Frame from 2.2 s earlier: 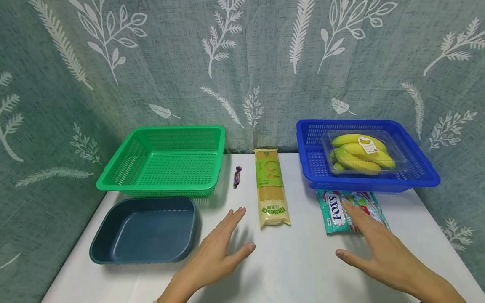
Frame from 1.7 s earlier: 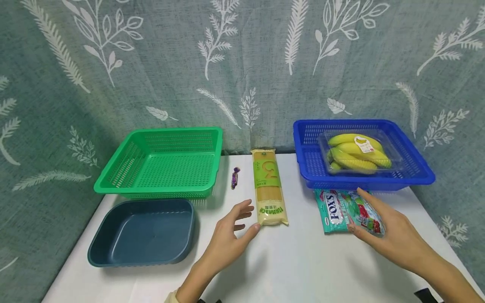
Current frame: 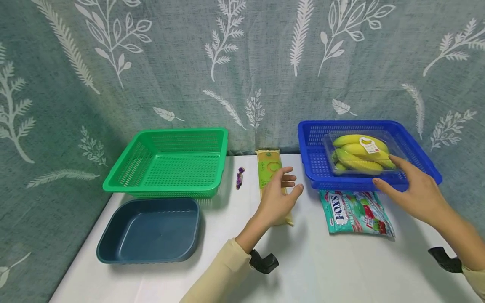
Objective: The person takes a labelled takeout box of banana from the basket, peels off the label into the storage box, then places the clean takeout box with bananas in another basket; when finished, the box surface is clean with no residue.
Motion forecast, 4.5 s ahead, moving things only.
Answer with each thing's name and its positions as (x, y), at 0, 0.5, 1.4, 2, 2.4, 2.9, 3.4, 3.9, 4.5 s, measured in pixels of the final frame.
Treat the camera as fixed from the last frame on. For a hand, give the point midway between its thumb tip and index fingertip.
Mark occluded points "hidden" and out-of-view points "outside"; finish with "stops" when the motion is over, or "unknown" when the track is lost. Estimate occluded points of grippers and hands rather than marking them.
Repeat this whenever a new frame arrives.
left hand: (290, 176) (294, 165) (293, 158) (296, 157) stops
right hand: (375, 167) (385, 157) (394, 146) (394, 144) (386, 147) (387, 147) (379, 152) (376, 152) (376, 146)

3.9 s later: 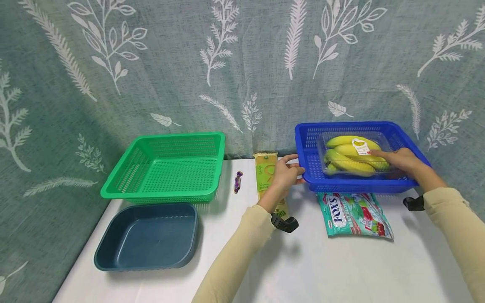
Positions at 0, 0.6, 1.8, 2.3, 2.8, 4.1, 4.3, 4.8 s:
clear plastic box of bananas: (354, 154) (355, 152) (361, 140) (358, 139) (350, 141) (319, 148) (313, 150) (300, 162)
white banana label sticker: (361, 146) (358, 143) (366, 131) (364, 128) (356, 128) (326, 137) (322, 140) (308, 154)
left hand: (295, 161) (295, 162) (293, 162) (294, 162) (294, 163) (270, 142) (265, 143) (252, 155)
right hand: (373, 154) (373, 148) (387, 132) (383, 130) (379, 129) (350, 137) (343, 141) (332, 157)

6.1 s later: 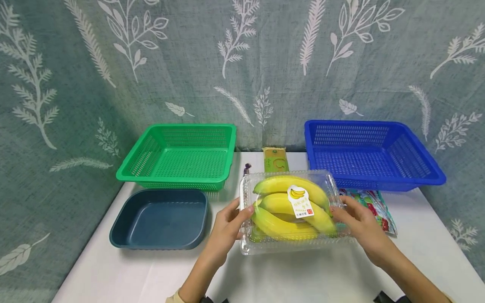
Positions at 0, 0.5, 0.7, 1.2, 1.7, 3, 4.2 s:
clear plastic box of bananas: (291, 210) (287, 234) (284, 243) (281, 251) stops
white banana label sticker: (300, 202) (296, 226) (293, 234) (289, 242) stops
left hand: (246, 201) (243, 222) (240, 228) (236, 238) stops
right hand: (325, 201) (318, 227) (314, 234) (310, 242) (309, 241) (284, 223) (276, 231)

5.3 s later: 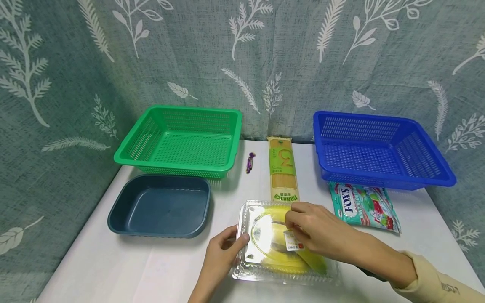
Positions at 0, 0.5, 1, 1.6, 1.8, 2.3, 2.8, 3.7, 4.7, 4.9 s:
white banana label sticker: (293, 241) (293, 240) (293, 240) (294, 242) (294, 243) (295, 243) (296, 244) (289, 238) (241, 227) (233, 225)
left hand: (239, 228) (239, 228) (240, 228) (240, 228) (240, 228) (241, 228) (241, 228) (241, 229) (230, 233) (215, 234)
right hand: (284, 229) (286, 230) (287, 230) (289, 234) (290, 234) (290, 236) (292, 237) (285, 228) (238, 215) (229, 213)

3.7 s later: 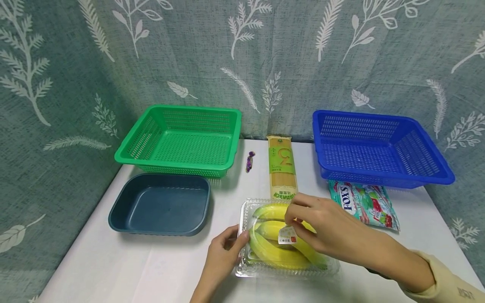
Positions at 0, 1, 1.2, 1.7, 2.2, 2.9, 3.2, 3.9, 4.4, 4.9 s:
white banana label sticker: (287, 235) (240, 225) (232, 222) (212, 214) (199, 212) (186, 208) (182, 208) (185, 218) (188, 215) (186, 211)
left hand: (241, 227) (229, 231) (215, 232) (144, 220) (107, 204) stops
right hand: (284, 225) (237, 213) (228, 210) (208, 202) (194, 198) (181, 196) (178, 196) (177, 208) stops

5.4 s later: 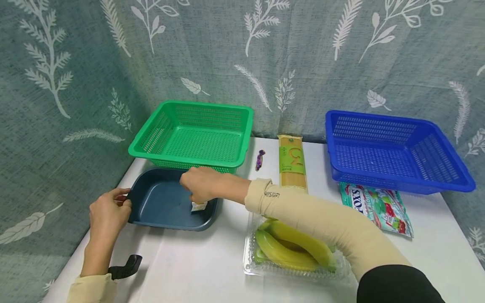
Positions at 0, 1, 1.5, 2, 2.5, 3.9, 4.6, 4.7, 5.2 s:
clear plastic box of bananas: (293, 242) (293, 242) (293, 242) (293, 242) (293, 242) (297, 239) (292, 245) (290, 245) (281, 240)
left hand: (123, 195) (143, 178) (174, 185) (197, 196) (216, 206) (251, 225) (246, 229) (243, 228) (233, 228)
right hand: (186, 196) (215, 181) (238, 178) (269, 189) (309, 193) (327, 232) (322, 238) (321, 238) (312, 234)

